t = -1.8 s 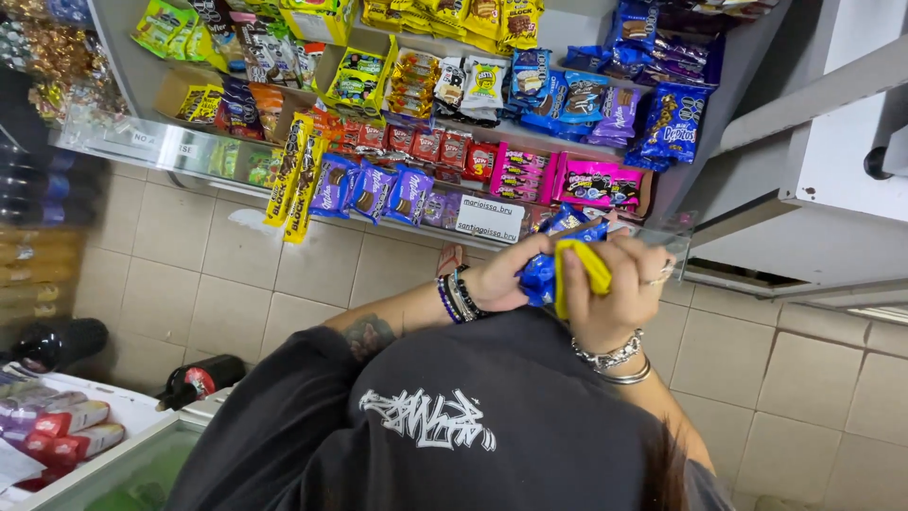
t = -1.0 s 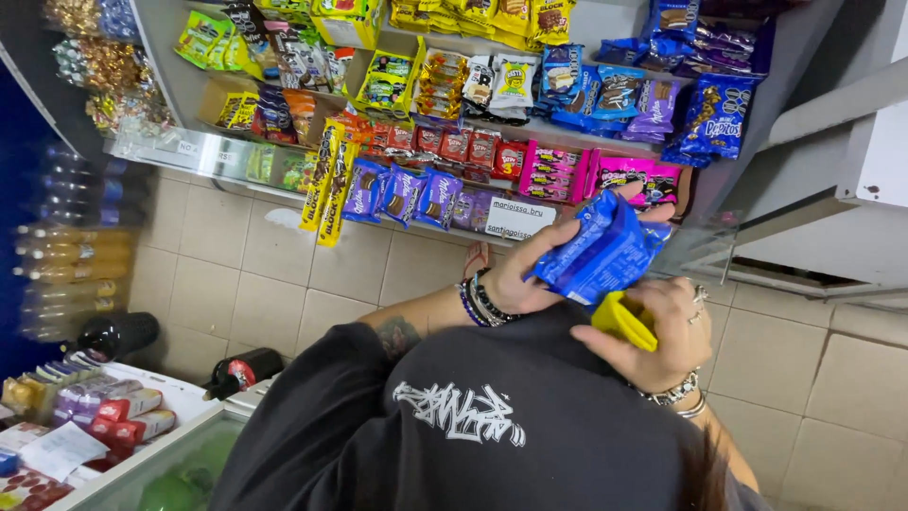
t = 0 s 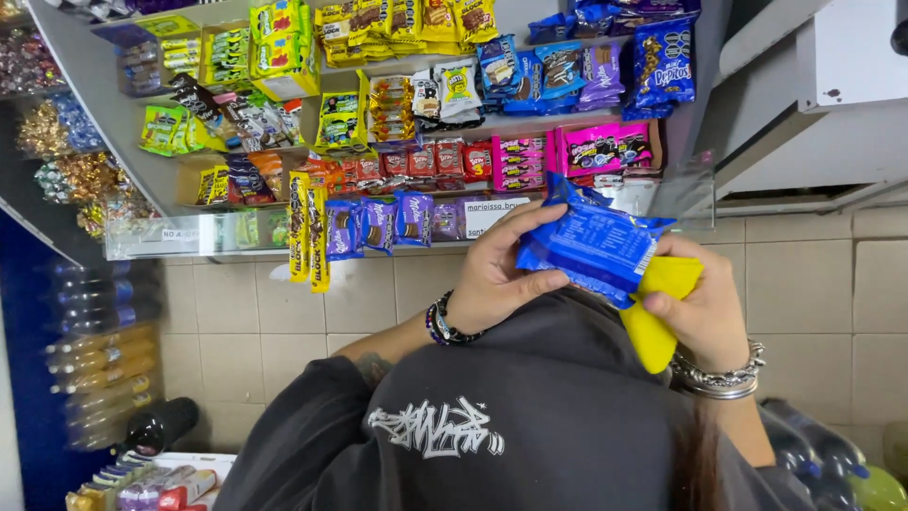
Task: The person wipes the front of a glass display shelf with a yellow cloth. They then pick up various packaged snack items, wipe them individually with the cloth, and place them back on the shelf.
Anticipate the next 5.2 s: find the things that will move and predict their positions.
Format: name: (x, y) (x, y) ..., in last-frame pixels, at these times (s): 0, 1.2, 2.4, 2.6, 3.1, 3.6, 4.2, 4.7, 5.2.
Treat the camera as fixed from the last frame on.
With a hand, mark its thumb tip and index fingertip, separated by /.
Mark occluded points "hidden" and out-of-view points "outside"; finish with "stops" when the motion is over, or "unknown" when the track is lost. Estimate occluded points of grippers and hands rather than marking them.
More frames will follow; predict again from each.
yellow cloth: (657, 309) (688, 274) (782, 297) (793, 293) (769, 261) (655, 271) (603, 229) (618, 215) (673, 239)
blue alfajor packet: (589, 248) (538, 218) (465, 211) stops
blue alfajor packet: hidden hidden (621, 202) (651, 199) (645, 217) (679, 227) (587, 184) (590, 203) (599, 205)
left hand: (562, 277)/(560, 212) (516, 199)/(529, 180) (633, 226)/(594, 194) (660, 221)/(622, 191) (657, 207)/(647, 196) (633, 219)/(699, 186) (576, 196)/(628, 182) (569, 194)/(608, 189) (552, 161)/(618, 168)
right hand: (650, 303)/(634, 265) (685, 231)/(685, 231) (789, 263)/(777, 252) (807, 257)/(784, 245) (774, 245)/(770, 209) (628, 248)/(648, 237) (579, 198)/(598, 198) (612, 180)/(623, 185) (675, 211)/(688, 215)

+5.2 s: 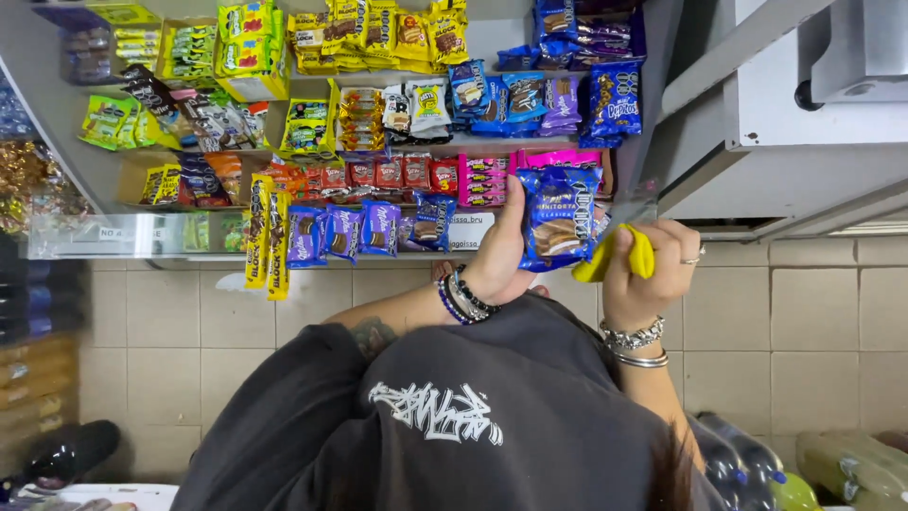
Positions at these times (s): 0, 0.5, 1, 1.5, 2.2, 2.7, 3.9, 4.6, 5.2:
yellow cloth: (621, 253) (584, 285) (646, 262) (620, 295) (673, 288) (686, 263) (642, 253) (673, 263) (643, 280)
blue alfajor packet: (559, 217) (554, 282) (521, 217) (462, 220) (456, 228) stops
blue alfajor packet: hidden (591, 223) (591, 223) (591, 223) (591, 214) (641, 231) (603, 260) (611, 266) (580, 234)
left hand: (517, 176)/(574, 187) (584, 230)/(603, 220) (535, 226)/(518, 205) (475, 220)/(445, 197) (596, 237)/(564, 196) (647, 231)/(621, 208) (591, 225)/(616, 220) (584, 213)/(616, 207) (530, 181)/(568, 186)
right hand: (624, 227)/(635, 231) (578, 261)/(589, 250) (667, 229)/(678, 239) (606, 269)/(608, 243) (659, 276)/(677, 257) (672, 266)/(695, 239) (634, 231)/(663, 235) (682, 232)/(708, 241) (632, 259)/(643, 251)

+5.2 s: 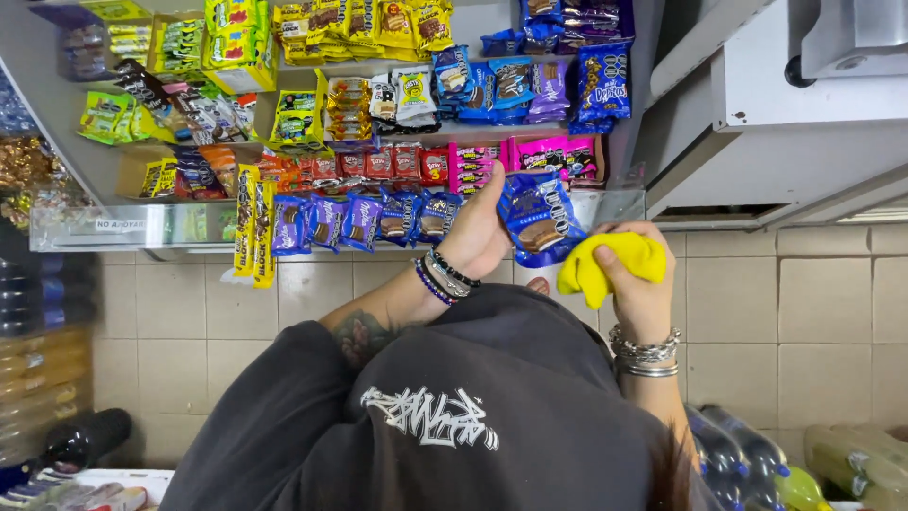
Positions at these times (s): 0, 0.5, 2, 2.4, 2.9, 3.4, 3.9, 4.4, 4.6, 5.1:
yellow cloth: (607, 265) (569, 250) (655, 262) (664, 257) (778, 221) (816, 256) (903, 218) (850, 179) outside outside
blue alfajor packet: (541, 219) (527, 247) (479, 224) stops
blue alfajor packet: (501, 43) (501, 43) (501, 43) (512, 55) (596, 96) (800, 213) outside outside outside (898, 186)
left hand: (495, 167)/(536, 171) (529, 185)/(565, 200) (503, 93)/(493, 79) (491, 65)/(504, 56) (590, 95)/(572, 88) (800, 198)/(823, 178) outside (854, 153)/outside (845, 150)/(873, 151) (857, 139)/(888, 170)
right hand: (594, 243)/(608, 236) (566, 224)/(584, 213) (729, 240)/(676, 238) (744, 249)/(689, 246) (794, 216)/(799, 236) outside/(848, 261) outside (891, 200)/(855, 165) (903, 204)/outside outside

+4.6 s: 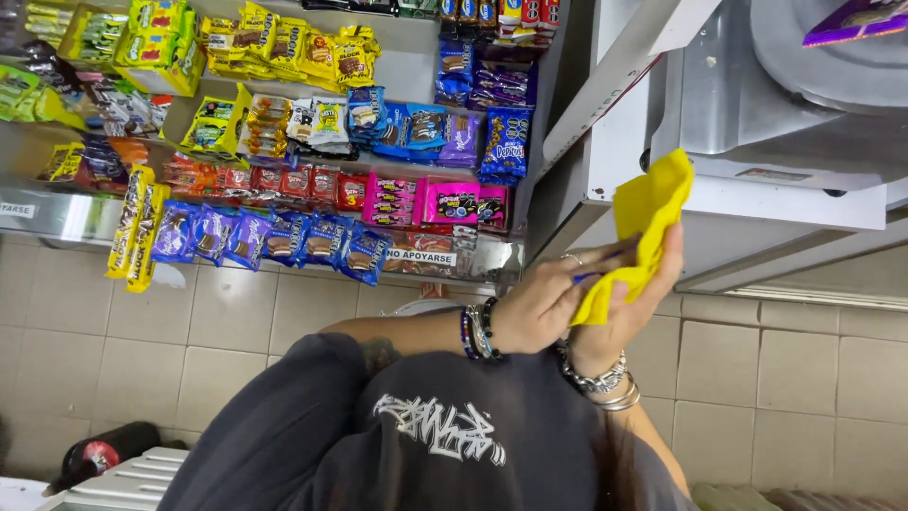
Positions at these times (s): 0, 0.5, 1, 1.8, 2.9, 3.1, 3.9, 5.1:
yellow cloth: (641, 227) (660, 269) (607, 268) (528, 295) (552, 301) (568, 276) (549, 250) (690, 324)
blue alfajor packet: (603, 267) (578, 268) (581, 304) (515, 283) (397, 242) (398, 244) (401, 252) (401, 252)
blue alfajor packet: (453, 88) (453, 88) (453, 88) (453, 88) (453, 88) (453, 88) (444, 79) (620, 353)
left hand: (574, 233)/(607, 236) (572, 225)/(611, 255) (566, 259)/(594, 292) (521, 258)/(518, 217) (418, 245)/(389, 227) (439, 205)/(418, 190) (449, 89)/(436, 80) (615, 317)/(643, 319)
right hand: (625, 286)/(682, 235) (682, 302)/(665, 281) (647, 264)/(614, 275) (521, 325)/(535, 256) (576, 289)/(568, 298) (617, 255)/(589, 257) (596, 235)/(577, 238) (743, 323)/(710, 330)

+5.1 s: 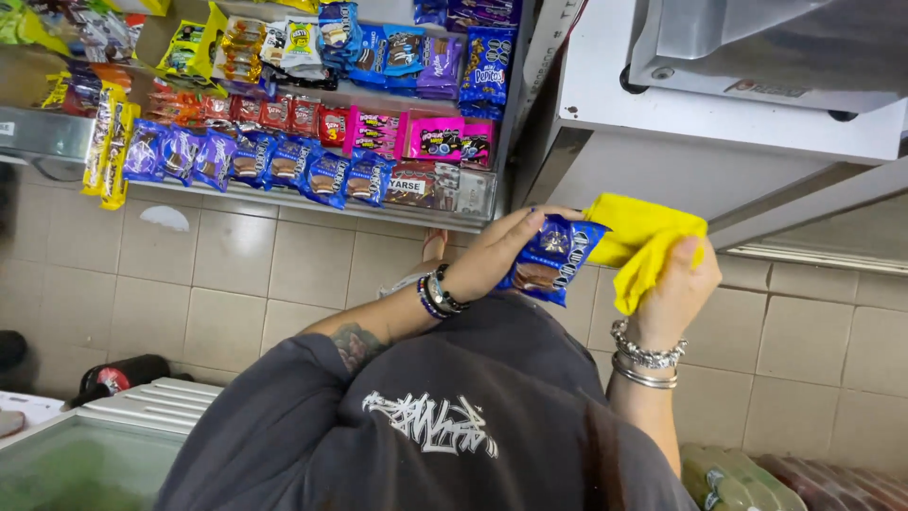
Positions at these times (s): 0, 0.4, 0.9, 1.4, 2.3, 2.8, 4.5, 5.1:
yellow cloth: (645, 241) (557, 275) (665, 246) (529, 206) (477, 224) (534, 227) (450, 249) (374, 236)
blue alfajor packet: (552, 257) (527, 309) (534, 209) (482, 130) (451, 140) (414, 173) (384, 172) (384, 172)
pair of long yellow chocolate bars: (109, 145) (109, 145) (109, 145) (109, 145) (109, 145) (109, 145) outside outside
left hand: (544, 213)/(581, 221) (550, 238)/(565, 280) (541, 193)/(552, 186) (495, 102)/(519, 137) (478, 152)/(469, 121) (441, 182)/(410, 135) (22, 141)/outside (237, 151)/(211, 114)
right hand: (699, 237)/(668, 249) (541, 260)/(562, 251) (698, 289)/(675, 276) (512, 229)/(503, 220) (492, 203)/(480, 205) (552, 218)/(545, 209) (444, 203)/(471, 223) (376, 198)/(391, 189)

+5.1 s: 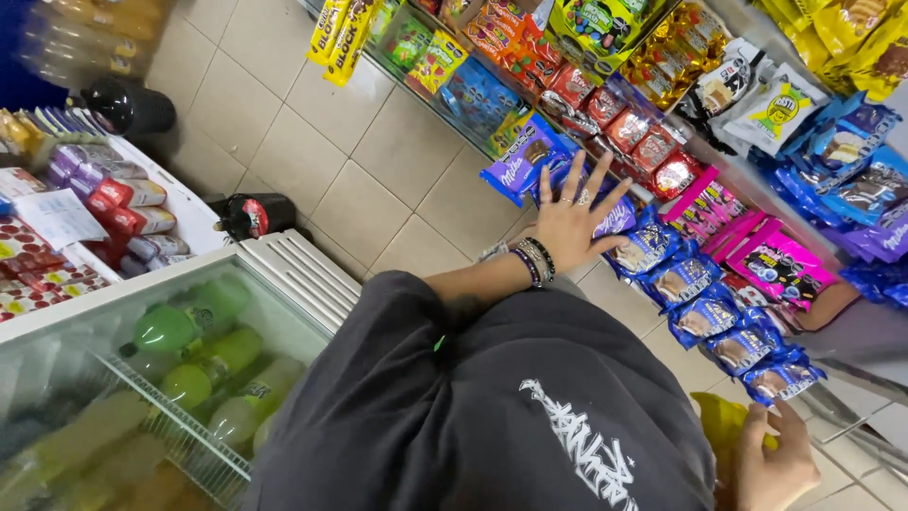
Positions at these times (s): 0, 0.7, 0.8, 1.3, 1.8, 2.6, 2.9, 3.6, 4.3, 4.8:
yellow cloth: (726, 433) (718, 420) (716, 421) (701, 406) (642, 347) (653, 318) (777, 424) outside outside outside
blue alfajor packet: (643, 247) (643, 247) (643, 247) (624, 235) (564, 179) (488, 122) stops
blue alfajor packet: (680, 281) (680, 281) (680, 281) (659, 271) (597, 212) (532, 145) stops
blue alfajor packet: (704, 318) (704, 318) (704, 318) (694, 314) (633, 254) (574, 177) (561, 185) stops
blue alfajor packet: (742, 345) (742, 345) (742, 345) (742, 345) (688, 277) (607, 206) stops
blue alfajor packet: (780, 378) (780, 378) (780, 378) (791, 371) (734, 308) (654, 234) (649, 246) stops
three purple Milka packets: (565, 182) (424, 48) stops
left hand: (632, 242)/(630, 179) (493, 83)/(469, 16) (505, 87)/(472, 12) (699, 305)/(750, 274) (643, 244)/(670, 197) (598, 176)/(614, 128) (736, 247)/(741, 224) outside outside outside
right hand: (763, 408)/(777, 398) (751, 396)/(767, 390) (751, 403)/(766, 391) (717, 394)/(771, 360) (649, 331)/(679, 284) (670, 281)/(667, 265) (800, 431)/(782, 409) outside outside outside

